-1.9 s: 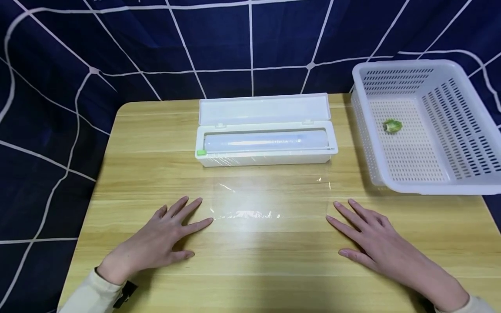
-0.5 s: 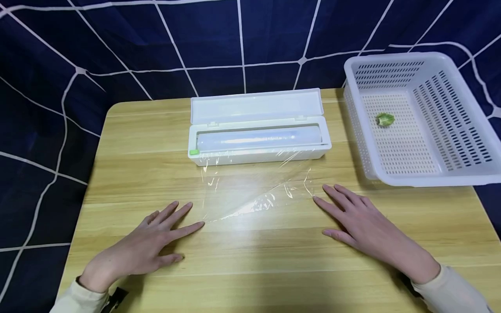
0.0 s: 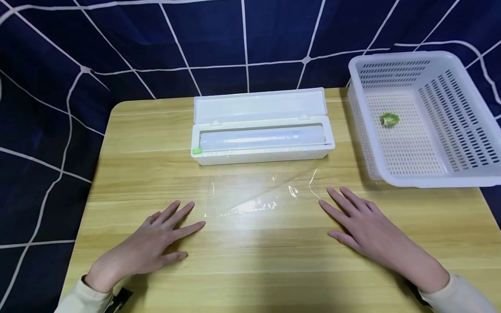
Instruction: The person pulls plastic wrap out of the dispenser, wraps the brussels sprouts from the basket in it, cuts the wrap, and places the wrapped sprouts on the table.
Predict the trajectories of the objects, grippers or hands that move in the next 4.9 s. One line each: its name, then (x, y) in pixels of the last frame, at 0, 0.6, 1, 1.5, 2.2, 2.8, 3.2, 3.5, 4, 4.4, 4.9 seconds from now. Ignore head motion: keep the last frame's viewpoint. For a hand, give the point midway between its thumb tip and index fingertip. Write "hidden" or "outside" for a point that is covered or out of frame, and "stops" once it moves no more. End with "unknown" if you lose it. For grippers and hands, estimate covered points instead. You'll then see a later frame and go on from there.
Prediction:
left hand: (201, 240) (200, 239) (199, 236) (199, 225) (200, 207) (196, 186) (194, 174) (199, 174) (202, 178) (206, 182) (207, 182)
right hand: (332, 219) (337, 225) (340, 224) (343, 214) (338, 204) (347, 194) (352, 187) (364, 179) (384, 158) (390, 150) (392, 142)

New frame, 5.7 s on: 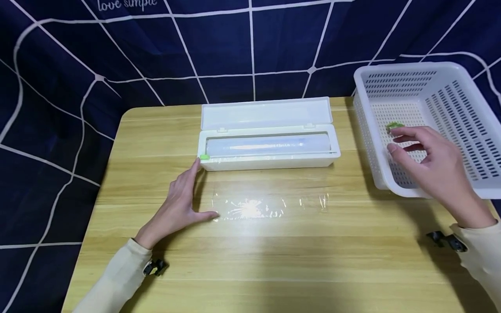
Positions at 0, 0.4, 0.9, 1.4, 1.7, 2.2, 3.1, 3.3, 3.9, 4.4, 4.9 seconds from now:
green brussels sprout: (395, 126) (395, 126) (395, 126) (395, 126) (395, 126) (395, 126) (395, 126) (397, 134) (397, 142) (398, 142) (402, 137)
right hand: (400, 139) (403, 134) (407, 129) (410, 125) (413, 124) (412, 125) (409, 134) (409, 137) (412, 142) (405, 142) (402, 137)

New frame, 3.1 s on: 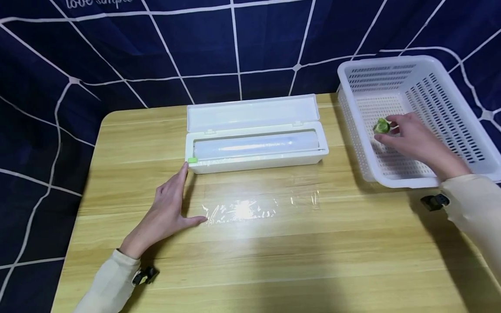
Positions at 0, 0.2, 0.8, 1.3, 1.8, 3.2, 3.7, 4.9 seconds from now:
green brussels sprout: (382, 127) (382, 128) (382, 136) (382, 136) (386, 130) (391, 120) (396, 119) (402, 127)

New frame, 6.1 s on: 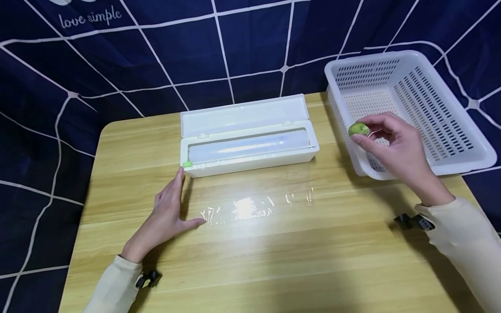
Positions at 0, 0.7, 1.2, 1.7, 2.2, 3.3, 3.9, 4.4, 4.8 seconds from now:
green brussels sprout: (359, 130) (333, 150) (307, 164) (284, 179) (268, 190) (253, 199) stops
right hand: (368, 132) (341, 152) (314, 168) (291, 184) (274, 196) (257, 203) stops

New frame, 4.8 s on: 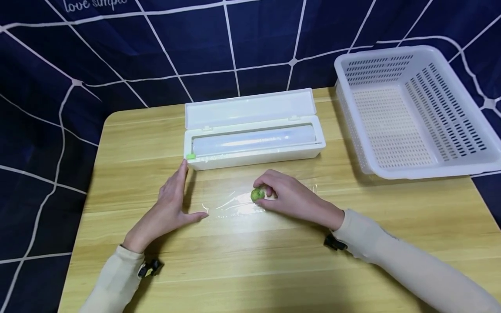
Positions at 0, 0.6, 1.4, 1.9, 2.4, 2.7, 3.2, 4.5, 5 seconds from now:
left hand: (201, 189) (200, 190) (202, 212) (208, 222) (213, 224) (214, 224) (215, 224) (207, 220) (206, 221)
right hand: (264, 197) (270, 191) (291, 186) (304, 193) (315, 201) (320, 205) (323, 204) stops

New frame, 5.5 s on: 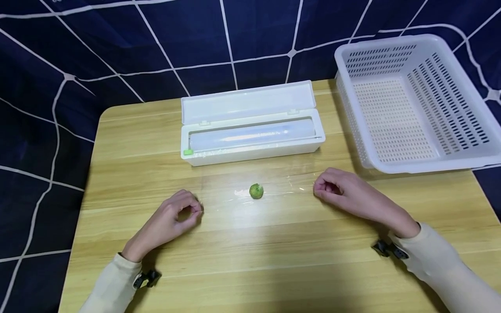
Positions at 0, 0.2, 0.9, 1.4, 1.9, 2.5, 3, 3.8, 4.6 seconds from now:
left hand: (204, 216) (203, 214) (204, 207) (206, 205) (205, 204) (205, 203) (203, 202) (188, 163) (197, 150)
right hand: (325, 193) (325, 191) (322, 184) (322, 182) (322, 183) (320, 180) (322, 179) (316, 183) (312, 187)

